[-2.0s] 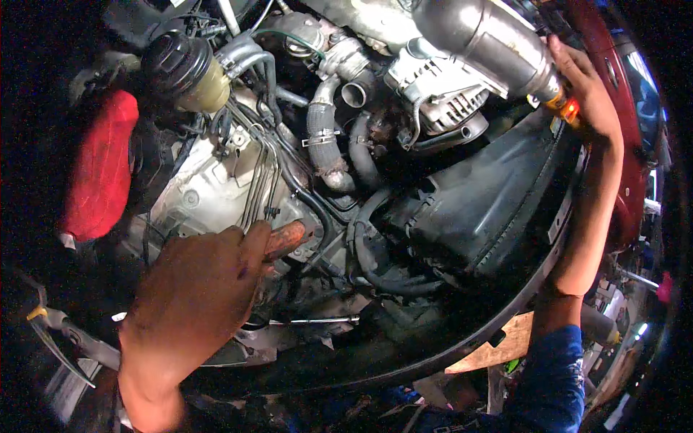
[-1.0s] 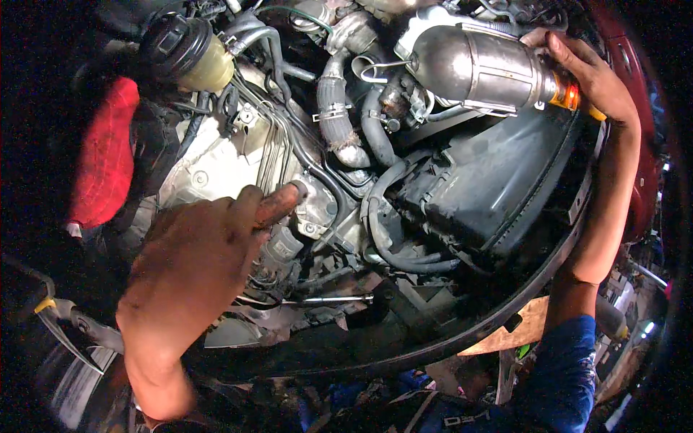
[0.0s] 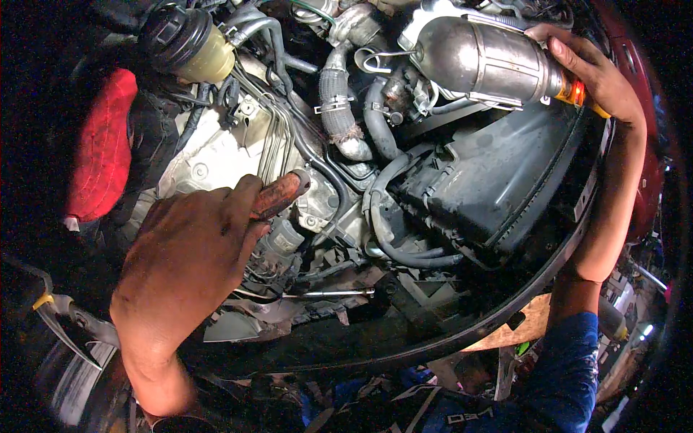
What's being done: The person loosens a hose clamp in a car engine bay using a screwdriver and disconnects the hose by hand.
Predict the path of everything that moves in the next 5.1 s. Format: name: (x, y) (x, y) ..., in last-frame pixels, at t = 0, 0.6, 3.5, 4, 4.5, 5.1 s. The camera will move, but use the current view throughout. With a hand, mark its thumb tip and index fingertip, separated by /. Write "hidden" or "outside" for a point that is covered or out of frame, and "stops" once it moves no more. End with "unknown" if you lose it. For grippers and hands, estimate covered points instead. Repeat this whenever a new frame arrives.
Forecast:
orange-handled screwdriver: (276, 195) (279, 196) (257, 189) (260, 188) (234, 170) (270, 264)
left hand: (254, 226)/(241, 204) (256, 232)/(245, 200) (239, 224)/(223, 184) (244, 223)/(228, 178) (216, 202)/(202, 168) (224, 283)/(234, 251)

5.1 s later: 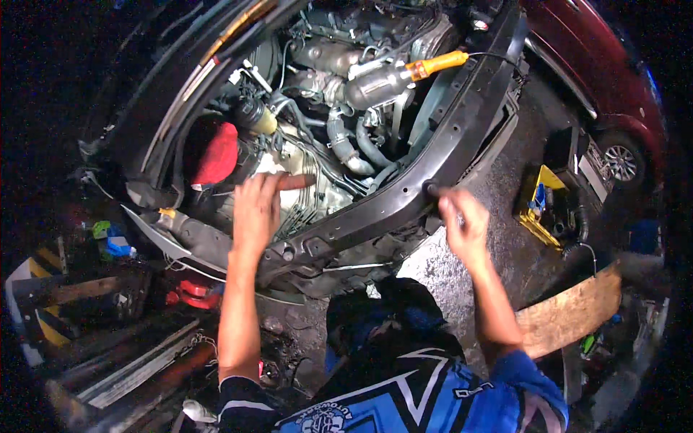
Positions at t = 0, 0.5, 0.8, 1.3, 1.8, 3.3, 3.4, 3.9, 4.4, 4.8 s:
orange-handled screwdriver: (292, 183) (281, 217) (281, 213) (281, 215) (279, 216) (284, 210) stops
left hand: (274, 196)/(278, 175) (284, 220)/(284, 208) (283, 220)/(284, 205) (294, 213)/(284, 211) (293, 210)/(282, 202) (302, 210)/(280, 209) (302, 210)/(281, 210) (303, 211)/(285, 214) stops
right hand: (442, 203)/(440, 196) (406, 242)/(425, 210) (400, 190)/(425, 152) (404, 182)/(417, 154) (403, 182)/(417, 154) (408, 183)/(415, 156) (410, 181)/(414, 157) stops

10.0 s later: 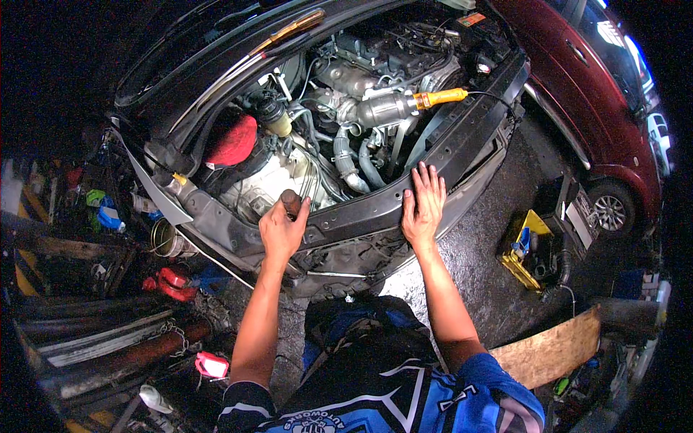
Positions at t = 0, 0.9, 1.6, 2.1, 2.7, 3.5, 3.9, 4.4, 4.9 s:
orange-handled screwdriver: (290, 201) (290, 201) (290, 201) (291, 202) (290, 203) (299, 200) (326, 197) (337, 215) (344, 212)
left hand: (307, 201)/(294, 205) (305, 201)/(293, 206) (307, 201)/(294, 206) (306, 201)/(295, 205) (306, 202)/(293, 207) (309, 203)/(298, 191) (326, 202)/(319, 198) (328, 214)/(332, 210) (347, 181)/(353, 160)

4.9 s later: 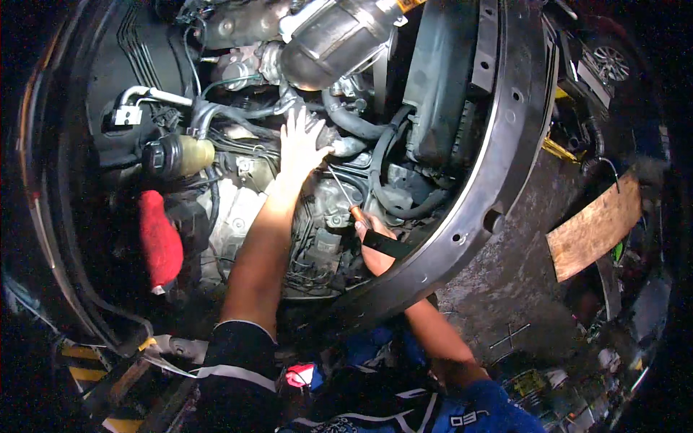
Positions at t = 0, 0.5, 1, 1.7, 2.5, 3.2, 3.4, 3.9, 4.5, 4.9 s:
orange-handled screwdriver: (352, 208) (356, 193) (352, 179) (348, 174) (347, 170) (348, 156) (351, 160) (339, 169) (349, 182) (347, 182)
left hand: (331, 149)/(324, 119) (327, 139)/(331, 124) (329, 137)/(331, 123) (337, 131)/(333, 122) (332, 128)/(329, 120) stops
right hand: (358, 223)/(362, 210) (361, 209)/(367, 200) (356, 195)/(363, 185) (349, 183)/(359, 169) (348, 179)/(353, 167) (351, 159)/(346, 166) (357, 159)/(350, 161) (340, 176)/(345, 166) (349, 197)/(354, 176) (349, 195)/(353, 175)

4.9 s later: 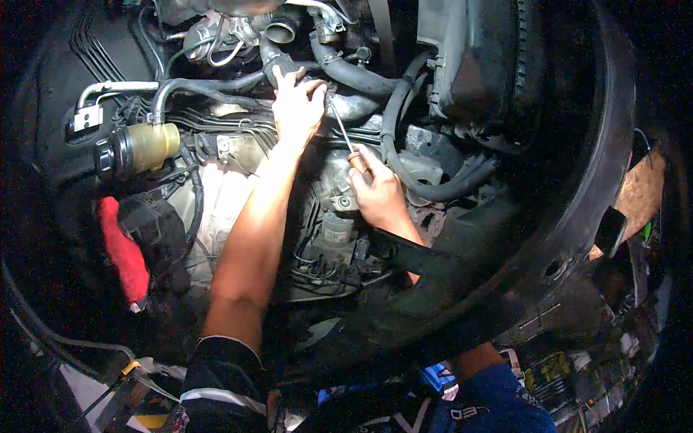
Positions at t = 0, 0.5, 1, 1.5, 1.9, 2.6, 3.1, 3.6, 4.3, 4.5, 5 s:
orange-handled screwdriver: (353, 154) (353, 151) (356, 149) (348, 139) (344, 126) (363, 118) hidden hidden hidden hidden hidden
left hand: (325, 88)/(320, 80) (325, 87)/(319, 81) (328, 87)/(323, 81) (324, 88)/(320, 81) (322, 89)/(318, 84) (324, 87)/(321, 82) (392, 128)/(390, 107) (398, 127)/(387, 122) (384, 117)/(375, 119) (386, 116)/(382, 112) (383, 117)/(374, 122)
right hand: (356, 170)/(360, 144) (353, 170)/(353, 153) (354, 164)/(357, 138) (348, 154)/(352, 133) (346, 129)/(339, 133) (367, 131)/(377, 110) (397, 131)/(399, 118) (402, 135)/(404, 128) (393, 126)/(390, 116) (399, 127)/(396, 115) (389, 128)/(388, 115)

